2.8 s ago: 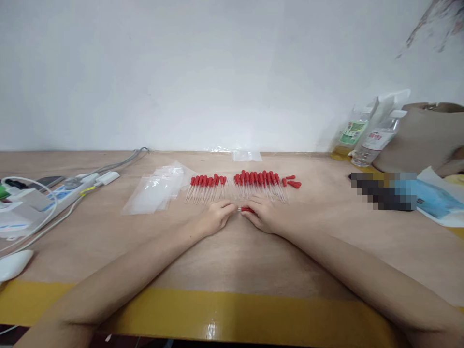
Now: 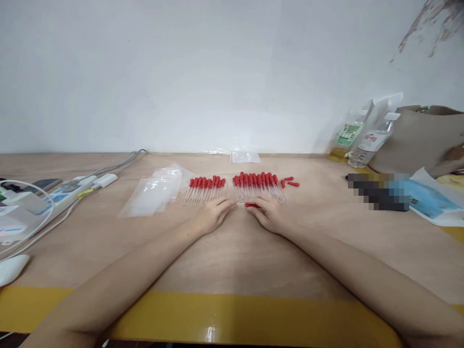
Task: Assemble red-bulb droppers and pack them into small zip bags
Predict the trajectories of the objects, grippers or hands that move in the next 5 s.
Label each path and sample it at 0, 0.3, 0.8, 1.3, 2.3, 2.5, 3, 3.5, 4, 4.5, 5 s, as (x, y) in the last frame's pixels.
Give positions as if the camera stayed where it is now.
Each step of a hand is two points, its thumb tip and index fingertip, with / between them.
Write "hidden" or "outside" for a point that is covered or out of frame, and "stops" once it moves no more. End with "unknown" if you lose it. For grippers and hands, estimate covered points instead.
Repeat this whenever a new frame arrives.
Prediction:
red dropper bulb: (249, 205) (249, 206) (249, 207) (251, 204) (248, 210) (248, 210) (249, 208) (250, 209) (230, 184) hidden hidden
clear dropper tube: (236, 204) (236, 205) (237, 207) (238, 204) (236, 211) (236, 210) (235, 208) (235, 209) (220, 190) hidden hidden
left hand: (230, 208)/(237, 203) (229, 208)/(238, 204) (231, 209)/(239, 206) (233, 209)/(238, 204) (235, 213)/(236, 212) (235, 214)/(237, 213) (234, 211)/(235, 211) (234, 212)/(234, 211) (223, 190)/(221, 192) (226, 189)/(223, 191) (236, 187)/(230, 186)
right hand: (251, 208)/(244, 205) (249, 208)/(244, 206) (249, 208)/(245, 209) (249, 207)/(247, 206) (246, 214)/(245, 213) (245, 214)/(245, 214) (245, 213)/(242, 210) (245, 213)/(244, 211) (262, 191)/(263, 181) (293, 185)/(293, 183) (293, 185)/(291, 183)

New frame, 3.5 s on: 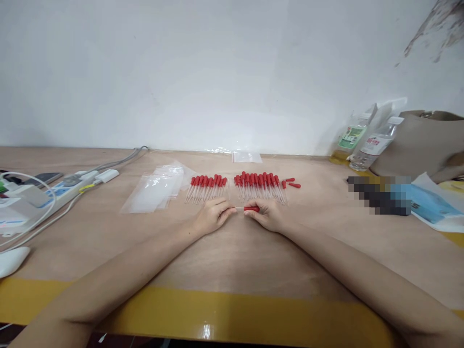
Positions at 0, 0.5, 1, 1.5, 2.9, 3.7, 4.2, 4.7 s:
red dropper bulb: (251, 208) (232, 183) hidden hidden (225, 180) stops
red dropper bulb: (295, 185) (295, 185) (295, 184) (295, 185) (256, 201) (253, 203) (252, 207) (251, 208)
clear dropper tube: (236, 208) (222, 189) hidden hidden (219, 191) stops
left hand: (235, 210)/(235, 210) (224, 188)/(223, 191) (228, 188)/(224, 190) (237, 187)/(231, 185) (226, 203)/(236, 198) (227, 205)/(240, 200) (229, 207)/(242, 203) (235, 212)/(240, 208)
right hand: (246, 212)/(245, 211) (264, 191)/(265, 181) (294, 186)/(294, 184) (294, 186)/(292, 184) (253, 203)/(248, 201) (250, 206)/(246, 204) (249, 209)/(247, 208) (248, 213)/(247, 211)

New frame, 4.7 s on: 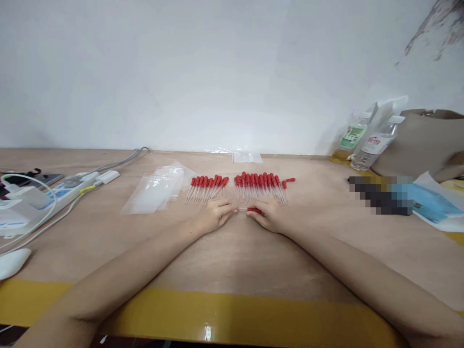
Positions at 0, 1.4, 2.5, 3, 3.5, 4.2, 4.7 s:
red dropper bulb: (252, 209) (232, 182) hidden hidden (233, 181) stops
red dropper bulb: (291, 180) (291, 180) (293, 181) (286, 180) (258, 202) (258, 207) (255, 212)
clear dropper tube: (239, 209) hidden hidden hidden (228, 192) stops
clear dropper tube: hidden hidden hidden (233, 178) (240, 201) (241, 206) (242, 210)
left hand: (236, 212)/(240, 209) (228, 188)/(228, 185) (240, 187)/(236, 185) (229, 183)/(228, 186) (230, 206)/(238, 202) (229, 210)/(242, 205) (231, 212)/(244, 209)
right hand: (249, 214)/(247, 211) (298, 181)/(294, 175) (292, 182)/(290, 182) (281, 183)/(278, 178) (255, 205)/(248, 201) (253, 210)/(249, 208) (252, 215)/(248, 215)

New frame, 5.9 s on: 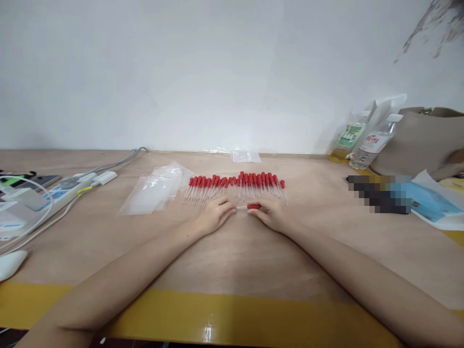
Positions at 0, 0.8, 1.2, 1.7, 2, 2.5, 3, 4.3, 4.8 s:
small clear zip bag: (139, 196) (139, 196) (139, 196) (139, 196) (147, 193) (163, 186) (239, 224) (243, 223) (243, 222)
left hand: (235, 210)/(236, 210) (227, 199)/(222, 188) (227, 202)/(221, 186) (181, 186)/(172, 181) unknown
right hand: (250, 210)/(248, 205) (282, 189)/(280, 189) (278, 193)/(275, 191) (279, 201)/(275, 201) (277, 200)/(274, 201) (275, 203)/(271, 202) (263, 225)/(256, 218) (286, 186)/(285, 188) (285, 177)/(289, 182)

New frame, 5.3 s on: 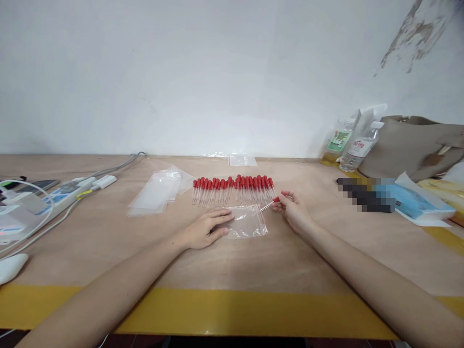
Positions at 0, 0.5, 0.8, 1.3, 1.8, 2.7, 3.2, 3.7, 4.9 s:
red-bulb dropper: (270, 204) (244, 220) (240, 220) stops
red-bulb dropper: (273, 189) (273, 189) (273, 189) (271, 185) (277, 180) (247, 216) (244, 218) (240, 214) (240, 214)
red-bulb dropper: hidden hidden hidden hidden (272, 188) (272, 188) (272, 188) (272, 188) (282, 201)
right hand: (278, 193)/(284, 193) (255, 220)/(258, 218) (270, 196)/(268, 195) (265, 178)/(264, 180) (274, 165)/(276, 166) (257, 212)/(256, 210) (255, 218)/(255, 218) (270, 185)/(272, 186) (281, 199)/(290, 194)

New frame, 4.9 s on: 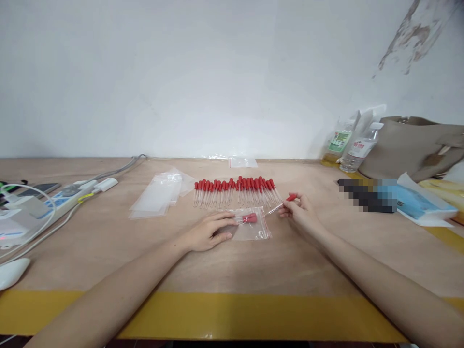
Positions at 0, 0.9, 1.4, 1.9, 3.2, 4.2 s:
red-bulb dropper: (283, 202) (270, 215) (264, 221) (249, 221) (244, 224) (244, 224)
red-bulb dropper: (274, 189) (274, 189) (274, 189) (274, 189) (282, 185) (261, 224)
right hand: (283, 201)/(291, 195) (272, 218)/(273, 214) (262, 225)/(265, 221) (256, 223)/(257, 219) (278, 188)/(282, 178) (264, 227)/(264, 224)

